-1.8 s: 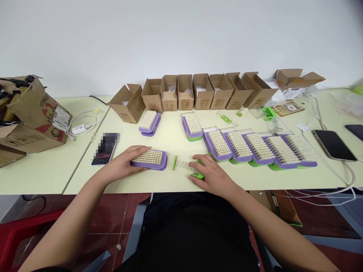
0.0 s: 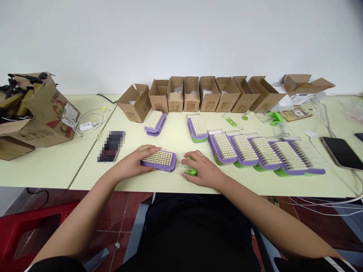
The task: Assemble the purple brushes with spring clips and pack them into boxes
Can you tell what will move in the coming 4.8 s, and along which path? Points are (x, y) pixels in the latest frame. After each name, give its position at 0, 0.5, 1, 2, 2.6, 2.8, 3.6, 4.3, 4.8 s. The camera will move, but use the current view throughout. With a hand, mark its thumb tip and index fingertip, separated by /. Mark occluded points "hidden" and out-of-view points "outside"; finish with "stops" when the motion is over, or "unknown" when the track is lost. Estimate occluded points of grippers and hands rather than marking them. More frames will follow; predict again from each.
purple brush with white bristles: (159, 159) (160, 158) (165, 161) (176, 160) (178, 162) (178, 161) (188, 143) (194, 133) (170, 140)
green end cap with spring: (189, 168) (187, 167) (191, 164) (194, 161) (198, 165) (199, 160) (201, 138) (208, 145) (177, 153)
left hand: (156, 168)/(162, 148) (157, 167)/(163, 149) (156, 170)/(156, 144) (167, 169)/(170, 152) (170, 172)/(173, 154) (171, 174)/(173, 154) (195, 156)/(192, 133) (181, 122)/(183, 121) (165, 122)/(178, 128)
right hand: (184, 175)/(181, 166) (182, 175)/(178, 163) (189, 175)/(188, 149) (192, 172)/(188, 150) (189, 176)/(184, 149) (190, 175)/(188, 148) (196, 147)/(199, 122) (191, 147)/(207, 126) unknown

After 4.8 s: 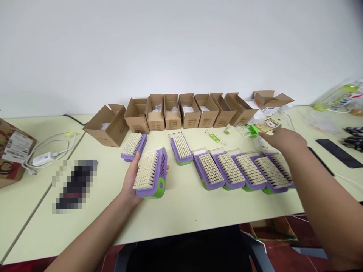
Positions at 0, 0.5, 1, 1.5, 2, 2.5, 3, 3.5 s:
purple brush with white bristles: (150, 173) (164, 189) (169, 195) (169, 195) (170, 193) (163, 185) (167, 183) (166, 180)
green end cap with spring: (159, 189) (155, 195) (150, 202) (151, 203) (153, 200) (154, 199) (155, 198) (157, 201)
clear plastic cover: hidden (263, 116) (180, 160) (178, 165) (177, 165) (168, 156) (175, 160) (176, 165)
left hand: (143, 153)/(159, 156) (157, 164)/(176, 172) (165, 174)/(176, 180) (166, 173)/(177, 178) (168, 172)/(178, 176) (158, 164)/(171, 164) (165, 177)/(169, 162) (168, 182)/(166, 160)

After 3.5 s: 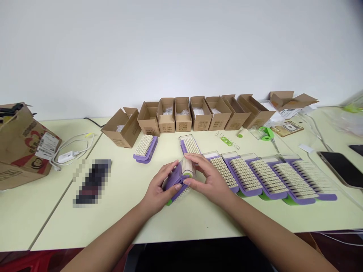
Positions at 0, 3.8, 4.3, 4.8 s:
purple brush with white bristles: (178, 181) (192, 178) stops
clear plastic cover: (188, 167) (190, 155) stops
purple brush with white bristles: (145, 147) (163, 165) (169, 170) (174, 173)
small cream and green insert: (241, 134) hidden (244, 131) (196, 153)
left hand: (180, 184)/(178, 161) (169, 173)/(163, 152) (176, 183)/(173, 153) (180, 189)/(180, 157)

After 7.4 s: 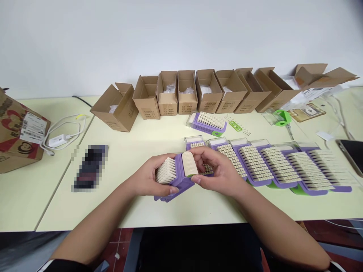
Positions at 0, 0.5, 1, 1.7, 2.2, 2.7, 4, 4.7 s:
purple brush with white bristles: (173, 175) (173, 170) (163, 150) (181, 155) (173, 154) (158, 151) (181, 171) (181, 171)
small cream and green insert: (189, 165) (182, 150) (155, 126) hidden hidden hidden hidden hidden
flat green plastic plate: (235, 125) (235, 125) (235, 125) (235, 125) (235, 125) (235, 125) (164, 145) (181, 170)
metal coil spring: (243, 129) (243, 129) (243, 129) (243, 129) (243, 129) (243, 131) (191, 151) (200, 163)
left hand: (176, 193)/(186, 162) (175, 180)/(173, 141) (144, 145)/(147, 131) (162, 149)/(170, 143) (156, 145)/(162, 142) (145, 139)/(150, 139) (175, 144)/(181, 136) (193, 163)/(194, 162)
right hand: (190, 180)/(188, 157) (192, 177)/(190, 143) (161, 181)/(175, 146) (241, 155)/(220, 136) (237, 127)/(243, 125) (234, 131)/(239, 128) (203, 153)/(195, 136) (199, 162)/(189, 149)

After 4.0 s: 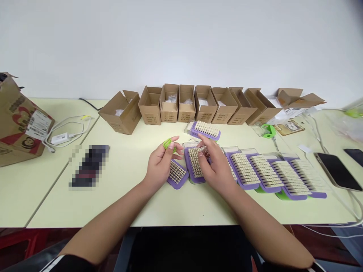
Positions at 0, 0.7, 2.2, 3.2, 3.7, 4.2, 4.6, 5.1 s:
flat green plastic plate: (168, 144) (182, 166) hidden (196, 154) (198, 154) (205, 155) stops
metal coil spring: (190, 150) (199, 161) (186, 157) (202, 161) hidden hidden hidden hidden
left hand: (176, 145)/(181, 139) (191, 162)/(191, 163) unknown
right hand: (200, 154)/(193, 139) (196, 162)/(187, 150) (188, 162)/(190, 160) (188, 162)/(189, 162) (191, 158)/(190, 158) (194, 161)/(198, 167) (195, 159)/(195, 162) (199, 156)/(200, 162)

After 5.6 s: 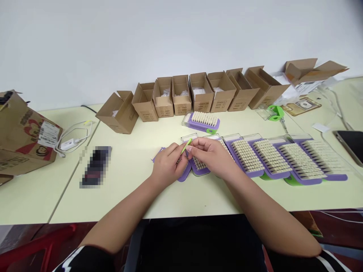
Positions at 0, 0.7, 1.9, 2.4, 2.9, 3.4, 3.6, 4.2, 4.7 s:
metal coil spring: hidden (199, 160) (189, 175) (190, 166) (189, 180) (190, 174) (194, 168) (198, 178) (197, 184)
left hand: (185, 154)/(190, 153) (185, 149)/(181, 159) (186, 152)/(185, 159) (185, 151)/(184, 157) (185, 153)/(183, 159) (184, 152)/(183, 160) (183, 152)/(182, 161) (184, 155)/(186, 160) (182, 155)/(186, 158)

